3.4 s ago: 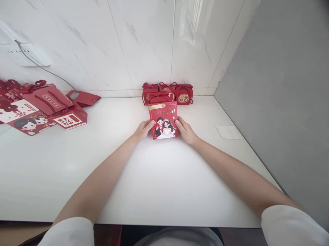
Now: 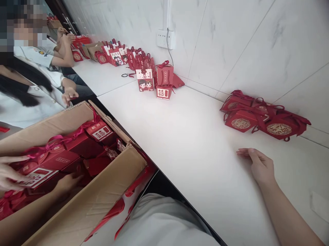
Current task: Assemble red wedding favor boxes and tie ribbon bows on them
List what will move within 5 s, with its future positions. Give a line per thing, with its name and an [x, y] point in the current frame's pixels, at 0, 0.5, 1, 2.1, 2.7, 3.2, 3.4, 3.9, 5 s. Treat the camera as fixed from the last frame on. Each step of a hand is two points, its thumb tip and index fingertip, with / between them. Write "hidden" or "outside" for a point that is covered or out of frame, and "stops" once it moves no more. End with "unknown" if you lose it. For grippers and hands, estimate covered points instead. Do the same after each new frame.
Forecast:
plain red favor box with clear window: [177, 81] [177, 81] [177, 81] [177, 81] [177, 81] [178, 74] [178, 71] [191, 73] [250, 129]
right hand: [249, 148]/[241, 151] [244, 147]/[236, 149] [244, 144]/[234, 147] [248, 138]/[235, 143] [249, 137]/[237, 142] [250, 136]/[238, 142] [249, 136]/[238, 142] [249, 135]/[238, 140] [252, 141]/[256, 129]

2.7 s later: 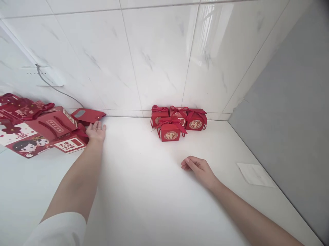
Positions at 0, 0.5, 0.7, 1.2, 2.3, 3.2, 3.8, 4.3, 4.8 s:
plain red favor box with clear window: [89, 115] [89, 115] [90, 115] [102, 115] [183, 160] [182, 157] [181, 154] [179, 152] [177, 150]
right hand: [186, 159]/[182, 167] [187, 158]/[183, 167] [186, 158]/[183, 166] [186, 157]/[182, 165] [189, 170]/[186, 149] [197, 158]/[188, 144] [192, 158]/[186, 143] [189, 158]/[185, 146] [191, 153]/[183, 145]

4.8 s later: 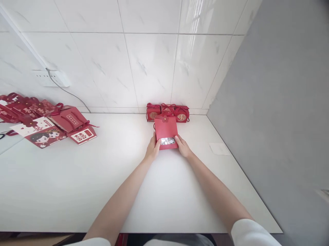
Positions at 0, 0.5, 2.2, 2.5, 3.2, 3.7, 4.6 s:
left hand: [160, 139]/[157, 130] [155, 137]/[157, 132] [158, 142]/[157, 135] [153, 139]/[157, 137] stops

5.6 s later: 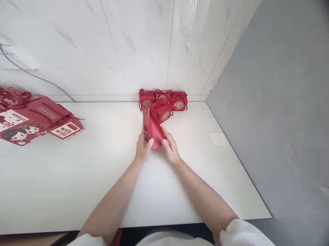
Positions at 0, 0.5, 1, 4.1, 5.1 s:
left hand: [156, 140]/[145, 125] [151, 138]/[155, 128] [149, 137]/[155, 127] [146, 134]/[144, 123] [143, 133]/[148, 127]

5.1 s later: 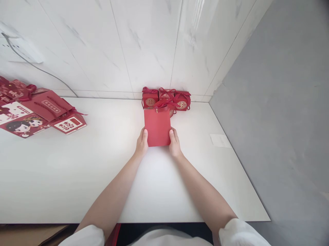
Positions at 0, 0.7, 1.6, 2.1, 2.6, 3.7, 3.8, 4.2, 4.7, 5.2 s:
plain red favor box with clear window: [157, 127] [157, 127] [160, 130] [158, 139] [160, 138] [155, 137] [156, 136] [159, 136] [156, 134] [163, 128]
left hand: [145, 130]/[150, 125] [144, 130]/[149, 126] [147, 131]/[153, 128] [147, 130]/[157, 139] [155, 149]/[150, 123] [147, 132]/[146, 123] [152, 136]/[146, 122] [161, 147]/[148, 121] [158, 143]/[146, 122] [154, 140]/[152, 125]
right hand: [171, 130]/[167, 126] [171, 130]/[167, 126] [172, 129]/[167, 131] [170, 128]/[164, 132] [173, 127]/[171, 123] [166, 132]/[165, 129] [167, 132]/[165, 129] [165, 135]/[167, 128] [169, 130]/[166, 129] [174, 133]/[181, 123]

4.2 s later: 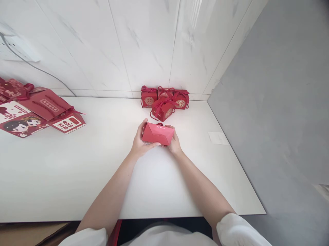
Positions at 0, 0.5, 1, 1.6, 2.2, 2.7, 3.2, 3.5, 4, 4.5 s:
plain red favor box with clear window: [158, 134] [155, 132] [162, 126] [153, 129] [155, 141] [157, 142] [156, 151] [156, 153] [157, 141] [157, 141]
left hand: [160, 145]/[147, 120] [157, 141]/[145, 121] [153, 138]/[151, 123] [146, 132]/[151, 127] [146, 135]/[143, 123] [155, 139]/[153, 133] [152, 145]/[156, 140] [150, 145]/[157, 140] [148, 133]/[151, 134] [142, 132]/[152, 133]
right hand: [164, 133]/[166, 126] [168, 128]/[165, 127] [173, 131]/[179, 121] [160, 136]/[158, 124] [174, 129]/[165, 130] [172, 141]/[166, 132] [172, 158]/[170, 153] [172, 165]/[173, 164] [172, 137]/[172, 128] [172, 134]/[172, 132]

